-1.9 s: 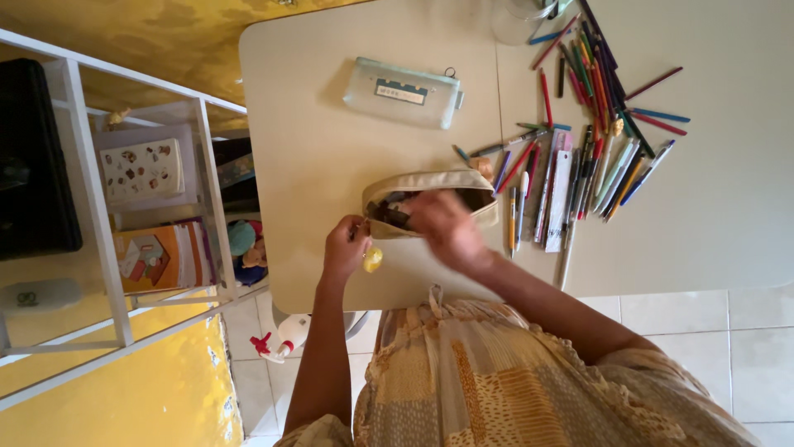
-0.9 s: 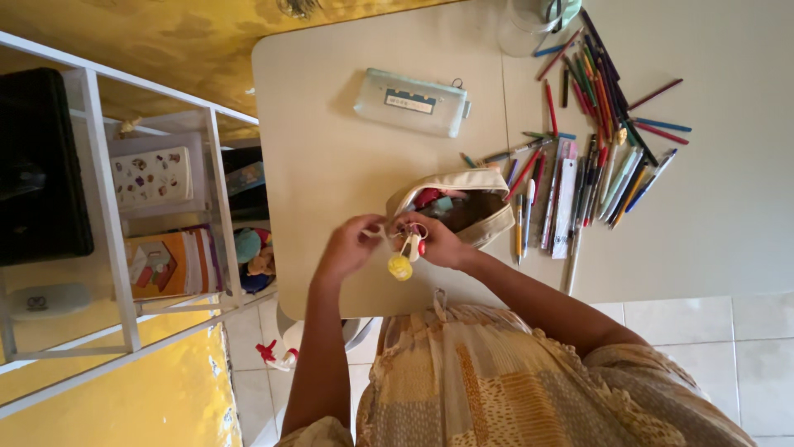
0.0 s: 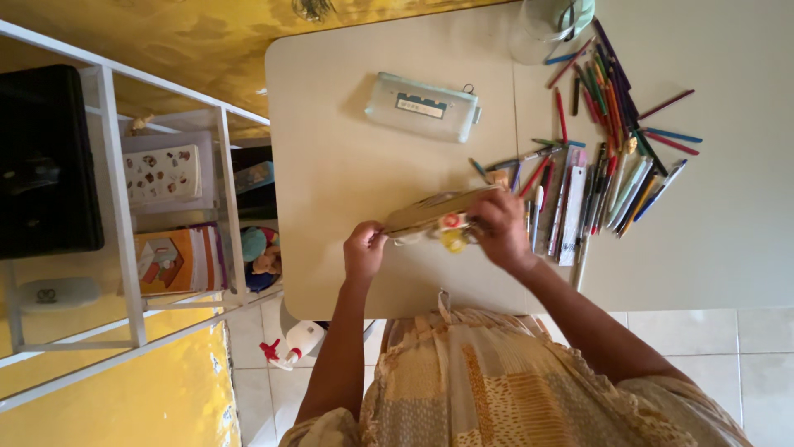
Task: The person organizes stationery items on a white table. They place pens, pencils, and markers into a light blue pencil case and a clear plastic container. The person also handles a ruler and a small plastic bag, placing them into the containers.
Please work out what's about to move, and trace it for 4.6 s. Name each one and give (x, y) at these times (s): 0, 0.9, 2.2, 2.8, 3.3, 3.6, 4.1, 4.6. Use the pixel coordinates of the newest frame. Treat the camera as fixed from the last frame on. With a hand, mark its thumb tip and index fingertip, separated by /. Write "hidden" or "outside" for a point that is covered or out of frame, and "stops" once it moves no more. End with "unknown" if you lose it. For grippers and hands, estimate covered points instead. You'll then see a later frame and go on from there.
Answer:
beige fabric pouch with keychains: (440, 214) (448, 215) (384, 173) (400, 189) (400, 186) (405, 186) (396, 143) (428, 30)
left hand: (384, 233)/(382, 230) (453, 219)/(457, 213) (385, 222)/(375, 193) (358, 229)/(334, 212) (376, 222)/(339, 214) (390, 232)/(342, 207) (348, 165)/(320, 138) (374, 25)/outside
right hand: (470, 221)/(472, 211) (511, 213)/(511, 207) (439, 244)/(429, 233) (430, 151)/(419, 139) (437, 153)/(436, 133) (460, 164)/(447, 137) (460, 133)/(455, 108) (484, 2)/outside

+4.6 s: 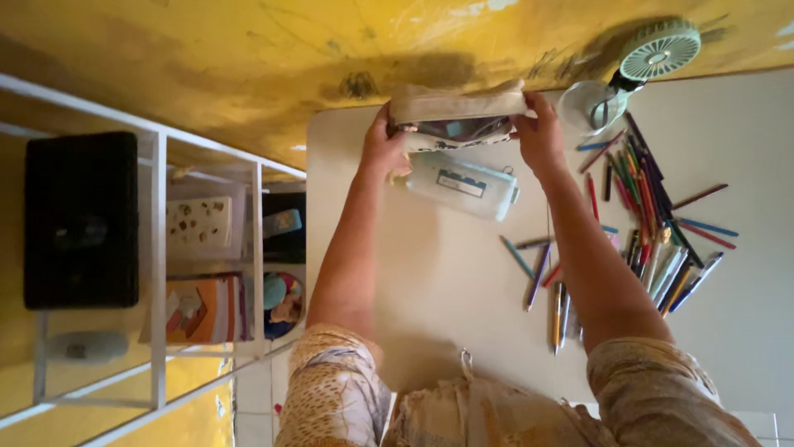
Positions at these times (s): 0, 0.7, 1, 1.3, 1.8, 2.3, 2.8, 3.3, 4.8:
translucent light blue pencil case: (462, 184) (462, 184) (462, 184) (462, 184) (462, 184) (450, 200) (442, 273) (471, 316) (473, 303)
left hand: (409, 124)/(401, 99) (418, 134)/(393, 80) (406, 136)/(395, 86) (426, 88)/(399, 82) (407, 84)/(400, 80) (412, 233)/(402, 223) (438, 303)/(410, 285) (471, 366)/(453, 320) (468, 333)/(449, 315)
right hand: (516, 116)/(523, 95) (520, 93)/(528, 67) (525, 92)/(533, 70) (500, 89)/(535, 66) (515, 86)/(530, 75) (491, 215)/(501, 185) (454, 346)/(443, 349) (484, 367)/(505, 342) (526, 303)/(527, 295)

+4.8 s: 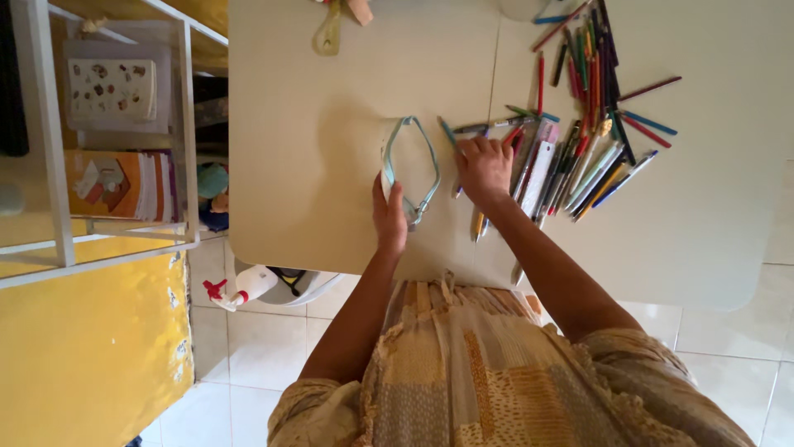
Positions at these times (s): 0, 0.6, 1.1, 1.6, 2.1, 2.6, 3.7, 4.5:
translucent light blue pencil case: (411, 169) (414, 164) (422, 161) (421, 164) (431, 149) (439, 148) (432, 150) (436, 155)
teal colored pencil: (449, 134) (459, 168) (416, 167) (424, 160) (434, 153) (443, 145) (436, 133) hidden
red colored pencil: (540, 82) (540, 82) (540, 82) (540, 82) (540, 82) (548, 66) (444, 140) hidden
left hand: (396, 184)/(381, 172) (404, 180)/(388, 166) (411, 183)/(403, 166) (414, 178)/(409, 172) (430, 172)/(402, 164) (450, 184)/(450, 166) (419, 167)/(395, 142) (437, 167)/(420, 143)
right hand: (459, 155)/(461, 146) (464, 180)/(453, 173) (416, 177)/(411, 150) (492, 147)/(492, 129) (488, 144)/(483, 138) (533, 101)/(532, 90) (443, 174)/(436, 167) (529, 135)/(522, 118)

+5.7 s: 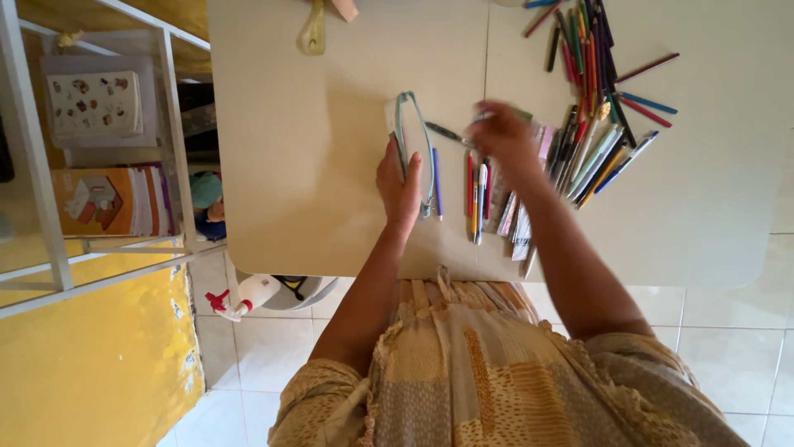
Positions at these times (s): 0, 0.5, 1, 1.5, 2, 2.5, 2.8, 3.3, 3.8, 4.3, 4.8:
short blue colored pencil: (481, 118) (427, 126) hidden hidden hidden hidden hidden hidden hidden hidden hidden
red colored pencil: (469, 183) (469, 183) (457, 198) (410, 163) (386, 159) (392, 161) (400, 157) hidden hidden hidden hidden
short green colored pencil: (521, 113) (521, 113) (521, 113) (521, 113) (504, 106) (477, 106) (410, 144) stops
magenta colored pencil: (488, 192) (488, 192) (488, 192) (488, 192) (488, 192) (488, 192) (488, 192) (489, 180) (490, 171) (476, 176) (415, 144)
yellow pen: (474, 209) (474, 209) (474, 209) (474, 209) (474, 209) (474, 209) (473, 212) (471, 216) (446, 207) stops
white pen: (481, 202) (481, 202) (481, 202) (481, 202) (481, 202) (481, 202) (480, 203) (479, 204) (464, 202) stops
clear plastic ruler: hidden (505, 152) (505, 152) (505, 152) (505, 152) (505, 152) (505, 152) (505, 152) (506, 157) (482, 169) (481, 176)
right hand: (476, 132)/(478, 108) (430, 148)/(432, 132) (464, 160)/(470, 156) (425, 124)/(428, 97) (498, 109)/(502, 101) (485, 109)/(483, 108) (414, 146)/(413, 134) (475, 197)/(481, 173) (482, 198)/(481, 186) (476, 192)/(489, 175) (415, 159)/(423, 128)

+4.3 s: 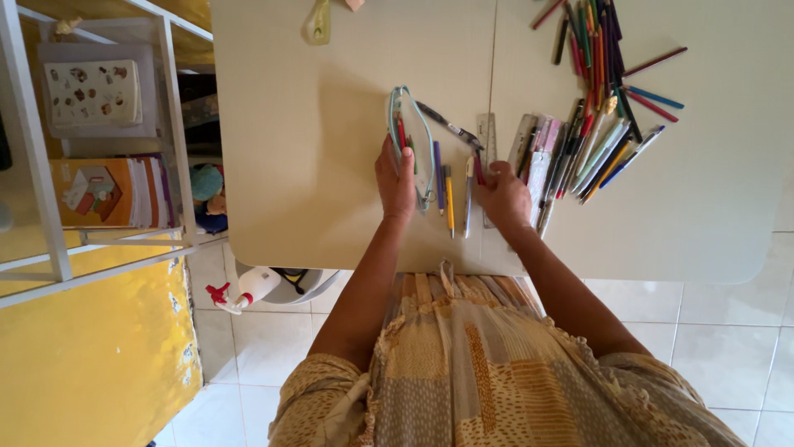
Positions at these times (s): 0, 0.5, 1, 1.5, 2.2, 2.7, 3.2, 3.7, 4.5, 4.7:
magenta colored pencil: (480, 170) (420, 135) (420, 154) (419, 148) (417, 147) (414, 144) (412, 142) (411, 145) (416, 153) (417, 153)
dark green colored pencil: hidden hidden hidden hidden (521, 57) (414, 142) (406, 130) stops
short black colored pencil: (561, 42) (561, 42) (561, 42) (561, 42) (561, 42) (561, 42) (430, 47) (445, 81) hidden hidden
short pink colored pencil: hidden hidden hidden hidden (473, 59) (473, 59) (440, 41) (454, 59) stops
right hand: (478, 187)/(491, 170) (419, 152)/(427, 122) (451, 130)/(450, 114) (583, 54)/(594, 24) (524, 89)/(528, 75) (426, 153)/(428, 130) (435, 91)/(427, 75) (458, 94)/(456, 86) (460, 97)/(457, 76) (460, 90)/(451, 77)

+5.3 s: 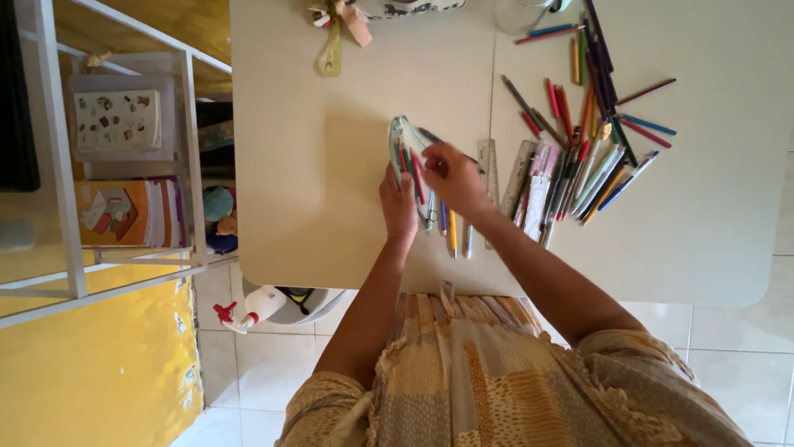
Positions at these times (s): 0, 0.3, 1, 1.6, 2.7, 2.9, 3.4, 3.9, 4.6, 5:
gray-green colored pencil: (516, 96) (512, 91) (462, 111) (406, 157) (404, 158) (403, 158) hidden hidden hidden hidden
short red colored pencil: (530, 124) (530, 124) (530, 124) (527, 125) (420, 188) (420, 190) hidden hidden hidden hidden
dark blackish-green pencil: (480, 201) (480, 201) (480, 201) (480, 201) (480, 201) (480, 204) (474, 195) (410, 169) stops
brown colored pencil: (548, 128) (548, 128) (548, 128) (548, 128) (548, 128) (548, 128) (548, 128) (548, 128) (542, 120) (482, 133)
right hand: (426, 172)/(426, 158) (502, 115)/(503, 106) (469, 127)/(469, 126) (523, 126)/(528, 116) (455, 158)/(451, 156) (480, 190)/(489, 193) (476, 193)/(480, 178) (414, 179)/(410, 168) (552, 129)/(553, 121) (488, 135)/(478, 125)

